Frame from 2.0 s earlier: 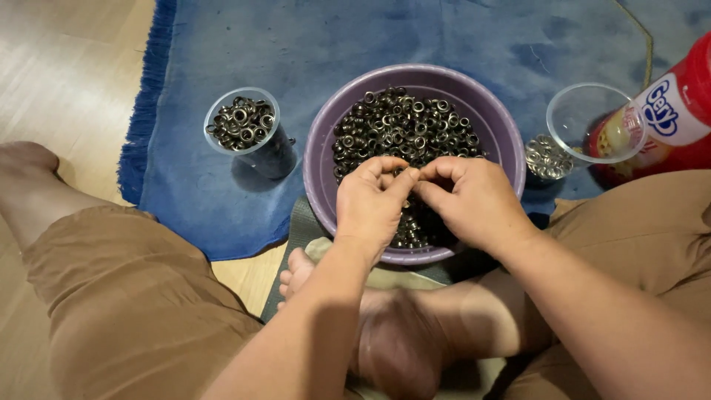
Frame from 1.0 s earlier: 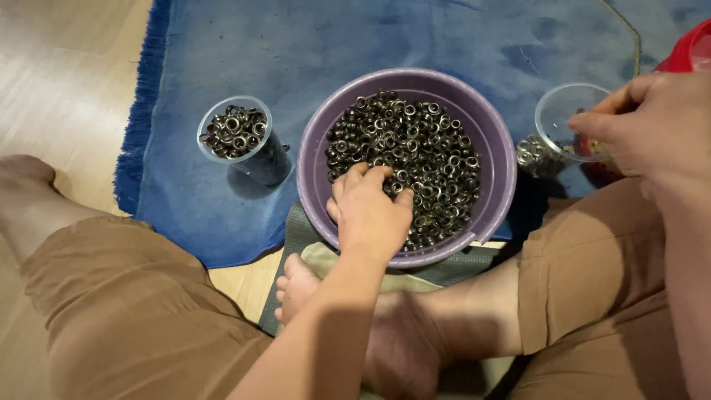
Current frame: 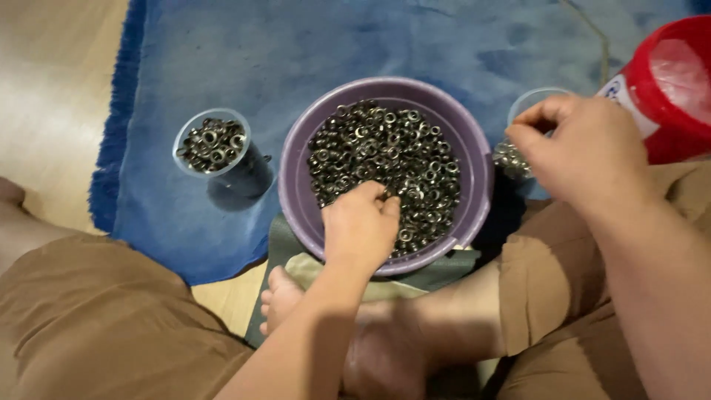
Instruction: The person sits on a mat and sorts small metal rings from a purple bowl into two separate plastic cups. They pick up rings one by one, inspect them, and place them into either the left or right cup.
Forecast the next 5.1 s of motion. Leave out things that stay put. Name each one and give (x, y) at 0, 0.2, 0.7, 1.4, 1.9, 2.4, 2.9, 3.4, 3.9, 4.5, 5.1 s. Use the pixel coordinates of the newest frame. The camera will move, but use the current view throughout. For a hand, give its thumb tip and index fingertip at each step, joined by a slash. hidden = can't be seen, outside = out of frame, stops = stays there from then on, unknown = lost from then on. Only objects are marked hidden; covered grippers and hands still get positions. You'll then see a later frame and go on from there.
purple bowl of metal rings: (386, 176) (386, 176) (386, 176) (384, 183) (389, 179) (368, 200) (393, 186) stops
clear plastic cup with a few silver rings: (527, 129) (527, 129) (557, 130) (546, 136) (567, 116) (565, 161) stops
left hand: (393, 201)/(387, 200) (393, 206)/(390, 198) (414, 203)/(413, 191) (479, 221)/(473, 215) (476, 253)/(469, 246) (448, 282)/(441, 274) (409, 227)/(404, 205) (405, 221)/(403, 199) (401, 205)/(409, 202) (396, 198)/(402, 178) (406, 205)/(412, 193)
right hand: (515, 129)/(513, 133) (508, 150)/(511, 142) (524, 161)/(528, 164) (510, 165)/(513, 179) (558, 154)/(562, 158) (457, 194)/(459, 175) (440, 231)/(424, 213) (417, 231)/(413, 204) (414, 221)/(404, 184) (418, 205)/(412, 194) (418, 208)/(412, 196)

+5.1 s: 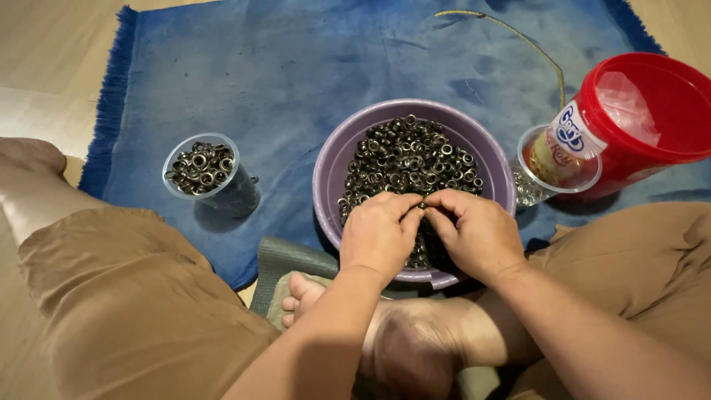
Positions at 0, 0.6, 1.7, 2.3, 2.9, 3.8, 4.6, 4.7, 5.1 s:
clear plastic cup full of dark rings: (208, 173) (208, 173) (208, 173) (215, 164) (235, 142) (290, 153) stops
small dark metal ring: (423, 206) (230, 135) hidden hidden hidden hidden hidden hidden hidden
left hand: (418, 210)/(421, 200) (228, 144)/(218, 137) (290, 159)/(285, 158) (242, 177)/(185, 149) (252, 159)/(213, 127) (309, 174)/(273, 128) (406, 222)/(411, 222) (414, 213)/(415, 217) (414, 213)/(425, 205)
right hand: (430, 212)/(422, 203) (430, 211)/(424, 200) (422, 224)/(416, 199) (387, 292)/(392, 254) (425, 284)/(405, 270) (414, 277)/(404, 276) (432, 231)/(428, 219) (428, 224)/(425, 216) (432, 213)/(424, 205)

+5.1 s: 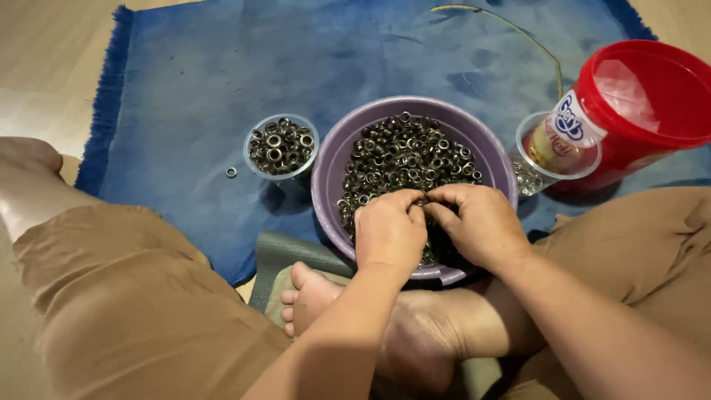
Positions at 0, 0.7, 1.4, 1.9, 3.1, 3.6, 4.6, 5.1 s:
left hand: (413, 205)/(423, 198) (415, 215)/(418, 207) (420, 211)/(422, 202) (416, 200)/(426, 192) (356, 171)/(350, 154) (415, 225)/(417, 223) (413, 211)/(410, 203) (425, 216)/(418, 206)
right hand: (431, 206)/(423, 198) (432, 201)/(420, 193) (430, 200)/(420, 192) (429, 209)/(418, 199) (580, 127)/(573, 122) (424, 220)/(419, 205) (426, 219)/(419, 213) (423, 206)/(419, 199)

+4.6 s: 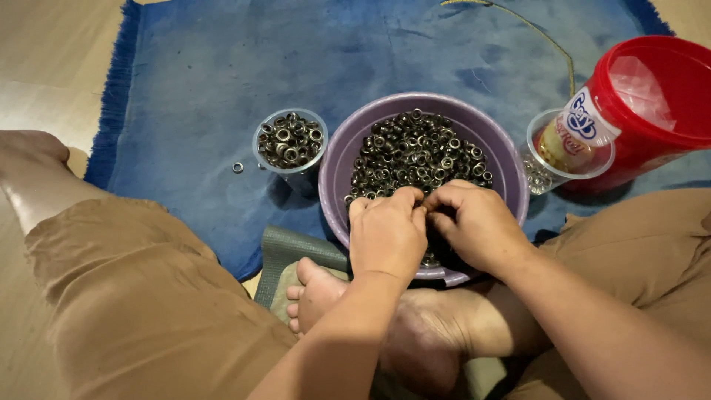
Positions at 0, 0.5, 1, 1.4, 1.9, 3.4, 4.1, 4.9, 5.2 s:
small dark metal ring: hidden hidden hidden hidden (425, 188) (414, 198) (420, 193) hidden hidden
left hand: (419, 208)/(416, 200) (431, 214)/(424, 204) (420, 202)/(423, 192) (422, 193)/(420, 196) (423, 191)/(422, 186) (411, 199)/(413, 187) (416, 203)/(417, 194) (294, 146)/(296, 139) (336, 161)/(339, 155)
right hand: (433, 216)/(426, 211) (430, 204)/(426, 196) (430, 198)/(424, 185) (420, 201)/(411, 182) (429, 190)/(426, 181) (438, 186)/(430, 173) (422, 200)/(418, 176) (577, 124)/(569, 119) (513, 138)/(501, 132)

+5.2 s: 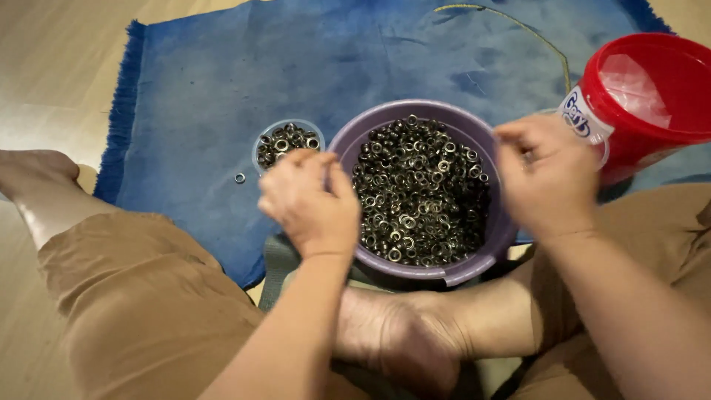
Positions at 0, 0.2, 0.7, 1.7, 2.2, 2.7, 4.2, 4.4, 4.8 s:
left hand: (334, 169)/(337, 163) (408, 218)/(400, 209) (424, 203)/(425, 196) (411, 194)/(417, 193) (420, 206)/(424, 200) (343, 148)/(345, 144) (424, 210)/(429, 198) stops
right hand: (506, 140)/(494, 134) (451, 214)/(443, 194) (432, 202)/(426, 197) (424, 212)/(422, 204) (428, 204)/(424, 190) (563, 120)/(561, 114) (436, 207)/(433, 206) (441, 209)/(438, 206) (444, 206)/(437, 202)

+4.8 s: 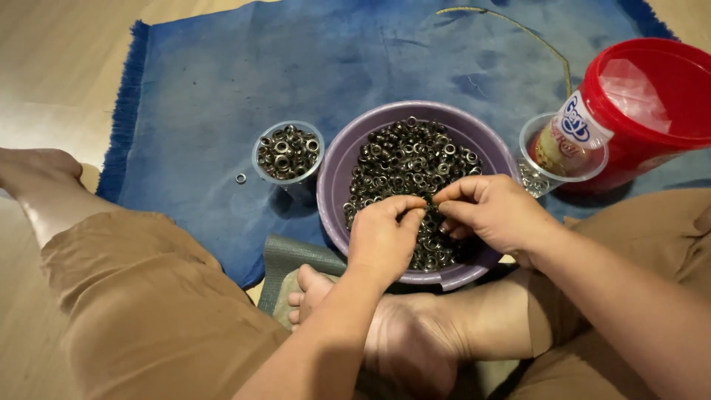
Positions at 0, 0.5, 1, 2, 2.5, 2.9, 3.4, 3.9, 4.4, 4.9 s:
small silver ring: hidden hidden hidden (427, 215) (425, 213) (441, 213) (443, 212) (552, 119) (566, 127) hidden
left hand: (420, 212)/(425, 203) (415, 219)/(425, 210) (427, 226)/(426, 226) (418, 223)/(423, 218) (417, 222)/(423, 208) (426, 220)/(432, 215) (433, 219)/(439, 219) (427, 220)/(429, 226) (424, 221)/(424, 218) (423, 231)/(427, 228)
right hand: (440, 208)/(433, 204) (444, 218)/(435, 210) (441, 230)/(432, 224) (432, 220)/(424, 216) (433, 221)/(429, 221) (445, 217)/(446, 218) (445, 215)/(448, 219) (550, 128)/(558, 136) (573, 119)/(573, 122) (463, 194)/(453, 187)

